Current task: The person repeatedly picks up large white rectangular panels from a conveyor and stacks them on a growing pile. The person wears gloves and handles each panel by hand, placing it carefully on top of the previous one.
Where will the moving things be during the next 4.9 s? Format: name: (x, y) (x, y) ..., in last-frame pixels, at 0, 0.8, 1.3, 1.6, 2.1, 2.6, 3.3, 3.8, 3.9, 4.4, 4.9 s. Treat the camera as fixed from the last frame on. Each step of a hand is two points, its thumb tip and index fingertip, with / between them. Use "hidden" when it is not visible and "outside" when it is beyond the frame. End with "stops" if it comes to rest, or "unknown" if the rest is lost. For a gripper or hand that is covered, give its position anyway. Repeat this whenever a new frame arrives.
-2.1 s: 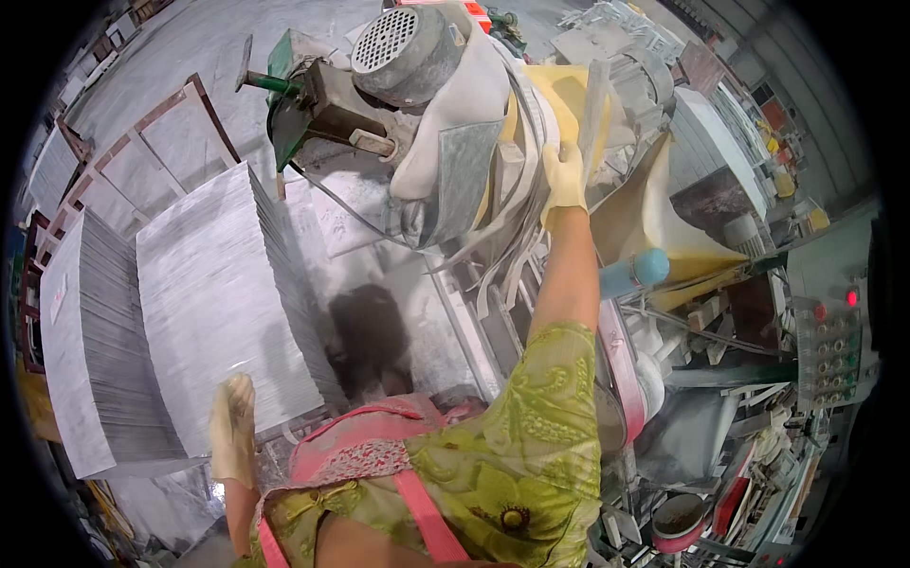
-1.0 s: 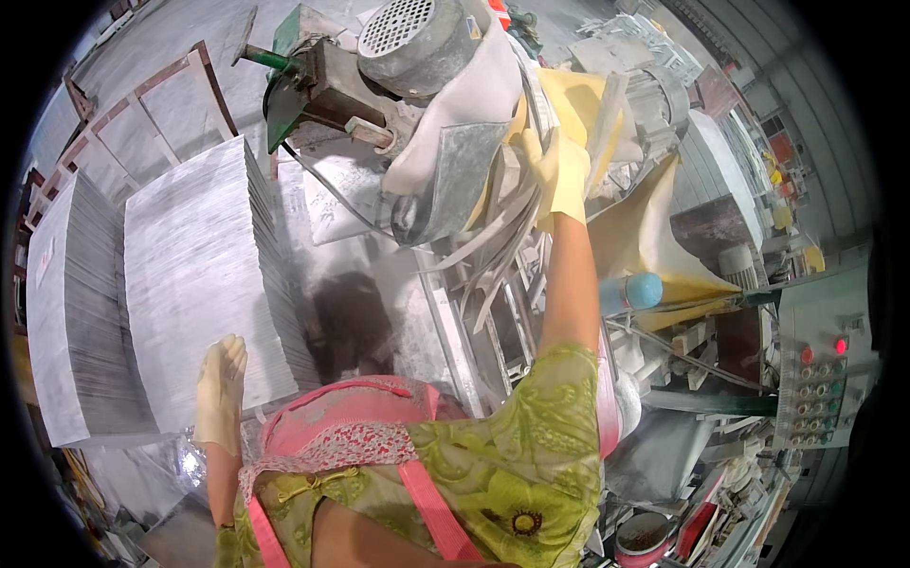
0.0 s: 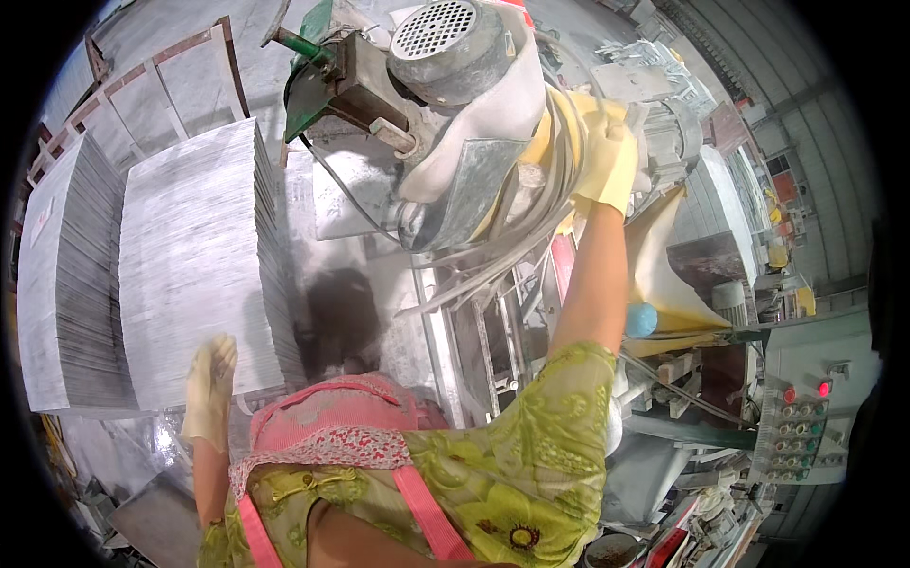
long white foam strip: (580, 149) (461, 86) (163, 237) (168, 349) (137, 331) (136, 292) (130, 313) (130, 277) stops
left hand: (207, 344)/(221, 337) (286, 310)/(293, 237) (167, 360)/(182, 347) (226, 464)/(239, 464) (186, 430)/(198, 429) (159, 374)/(169, 373) (159, 380)/(162, 380) (241, 483)/(240, 479) (236, 475)/(237, 474) (196, 357)/(201, 355) (189, 369)/(191, 365)

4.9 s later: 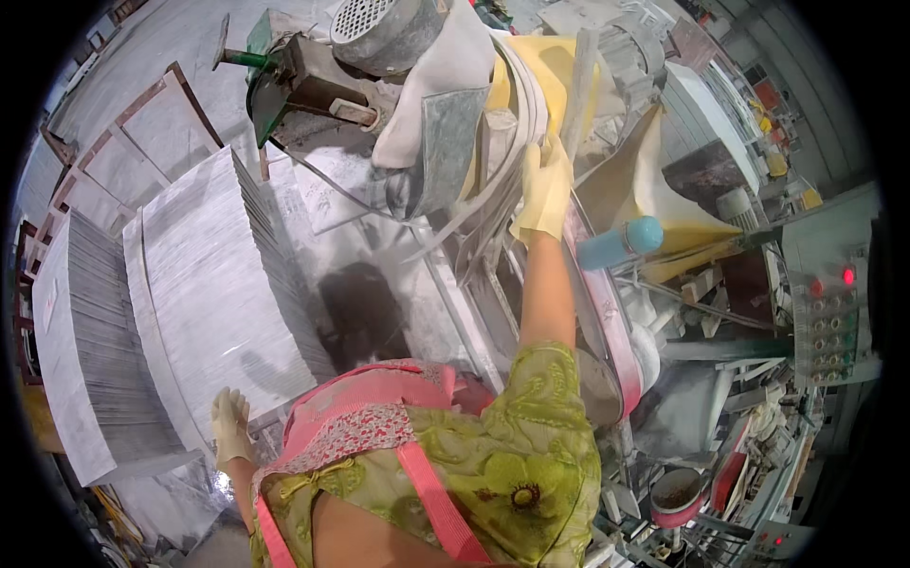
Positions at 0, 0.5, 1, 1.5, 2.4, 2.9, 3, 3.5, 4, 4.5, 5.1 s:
long white foam strip: hidden hidden hidden hidden hidden (521, 186) (519, 184) (505, 184) (424, 264) (251, 293) (247, 323)
bunch of white foam strips: (523, 149) (525, 135) (531, 124) (416, 170) stops
left hand: (223, 393)/(225, 389) (231, 394)/(232, 392) (239, 391)/(239, 389) (239, 375)/(238, 374) (252, 358)/(255, 357) (522, 232)/(500, 195) (522, 234)/(515, 194) (456, 306)/(460, 265) (287, 515)/(302, 472) (279, 492)/(289, 486) (341, 497)/(349, 496)
right hand: (532, 148)/(548, 140) (534, 104)/(540, 106) (544, 80)/(536, 83) (532, 157)/(547, 138) (542, 157)/(539, 150) (528, 147)/(517, 142) (528, 148)/(518, 144) (533, 148)/(532, 142) (510, 127)/(452, 112) (32, 234)/(42, 196) (166, 260)/(168, 266)

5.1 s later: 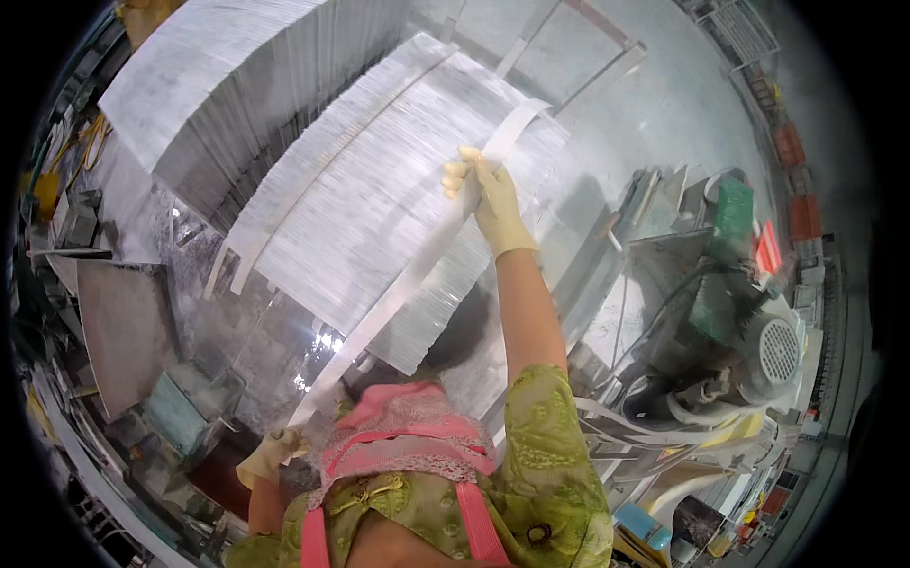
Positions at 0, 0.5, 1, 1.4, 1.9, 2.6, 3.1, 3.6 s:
long white foam strip: (424, 258) (463, 203) (439, 251) (455, 241) (434, 272) stops
left hand: (294, 428)/(299, 432) (339, 378)/(343, 390) (393, 346)/(389, 348) (385, 348)/(387, 363) (294, 420)/(298, 424) (275, 468)/(282, 467) outside outside
right hand: (480, 155)/(465, 152) (528, 120)/(524, 122) (497, 342)/(491, 342) (501, 366)/(497, 366) (474, 358)/(472, 356) (374, 330)/(376, 330) (331, 319)/(333, 323) (212, 439)/(217, 437)

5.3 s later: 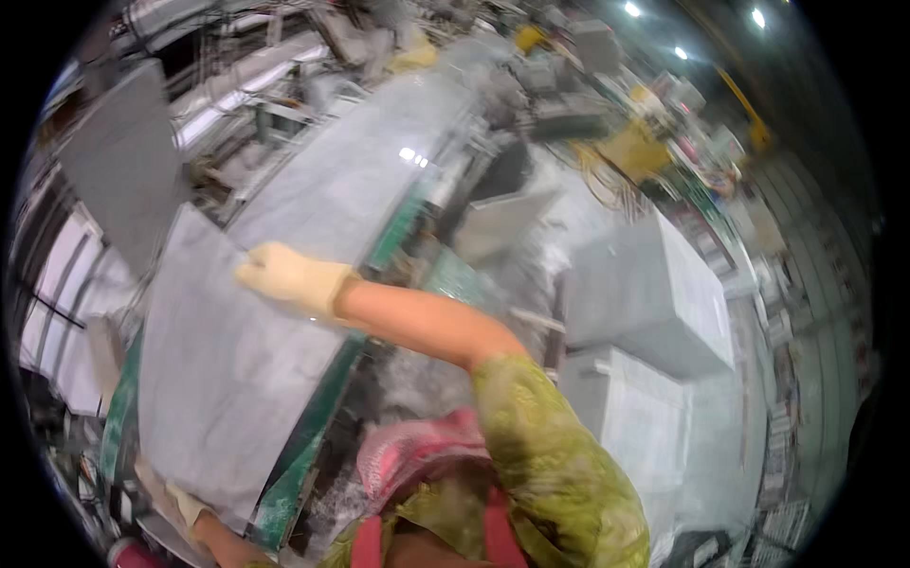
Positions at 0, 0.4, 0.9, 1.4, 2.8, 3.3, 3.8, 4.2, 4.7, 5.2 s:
white rectangular marble panel: (227, 362) (283, 357) (532, 360) (656, 472) (698, 433) (702, 436) (722, 437) (731, 444) (741, 446) (732, 447)
left hand: (167, 468)/(176, 470) (132, 416)/(120, 412) (460, 198)/(464, 191) (681, 387)/(685, 389) (698, 361)/(697, 359) (698, 368)/(697, 368) (722, 379)/(721, 382) (731, 400)/(727, 395) (650, 411)/(636, 409) (634, 424)/(620, 422)
right hand: (248, 272)/(254, 281) (420, 264)/(401, 288) (610, 453)/(605, 444) outside (671, 504)/(665, 501) (677, 496)/(670, 496) (688, 499)/(682, 497) (700, 496)/(695, 490) (710, 493)/(702, 497) (705, 487)/(697, 495)

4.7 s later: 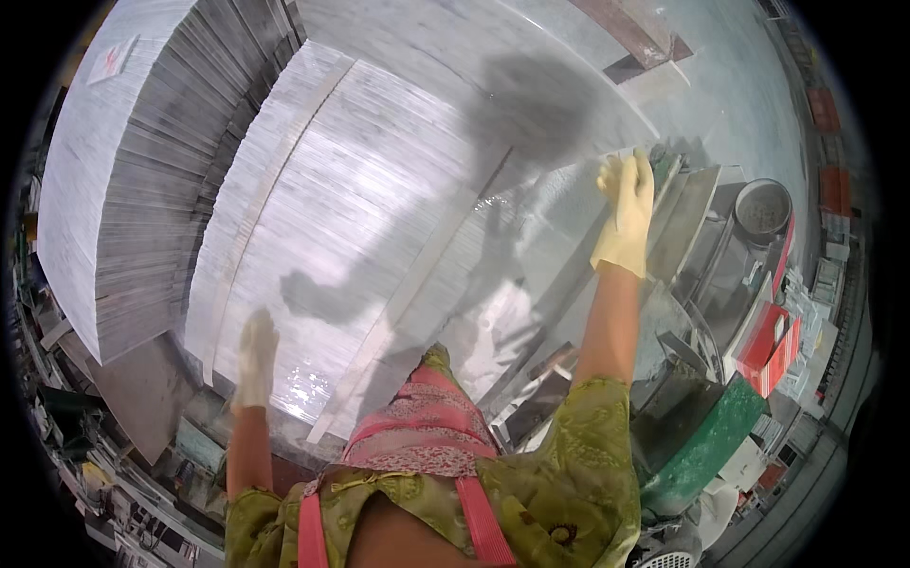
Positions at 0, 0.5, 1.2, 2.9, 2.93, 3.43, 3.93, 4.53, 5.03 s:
white rectangular marble panel: (491, 78) (490, 76) (470, 70) (439, 75) stops
left hand: (256, 322)/(263, 311) (274, 364)/(277, 359) (288, 371)/(292, 364) (263, 460)/(271, 458) (266, 466)/(275, 467) (269, 490)/(274, 487) (275, 451)/(280, 452) (259, 412)/(264, 409) (269, 438)/(277, 437)
right hand: (626, 160)/(623, 155) (607, 123)/(607, 147) (608, 121)/(599, 128) (468, 418)/(476, 406) (475, 423)/(484, 409) (357, 395)/(359, 383) (453, 409)/(458, 402) (446, 423)/(445, 410) (533, 228)/(526, 207)

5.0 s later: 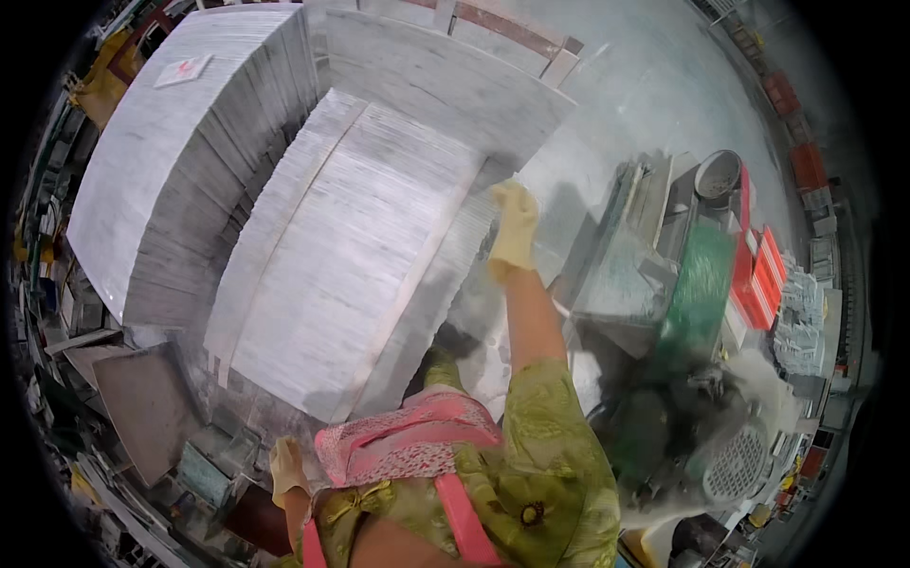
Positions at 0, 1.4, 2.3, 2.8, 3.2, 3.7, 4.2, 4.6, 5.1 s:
left hand: (283, 441)/(292, 442) (310, 407)/(316, 406) (372, 560)/(374, 551) (385, 565)/(385, 560) outside outside outside stops
right hand: (511, 187)/(506, 181) (574, 160)/(564, 162) (316, 410)/(320, 406) (285, 418)/(293, 412) (222, 440)/(227, 437) (254, 425)/(254, 414) (250, 492)/(253, 484) (276, 478)/(281, 469) (292, 479)/(297, 472)

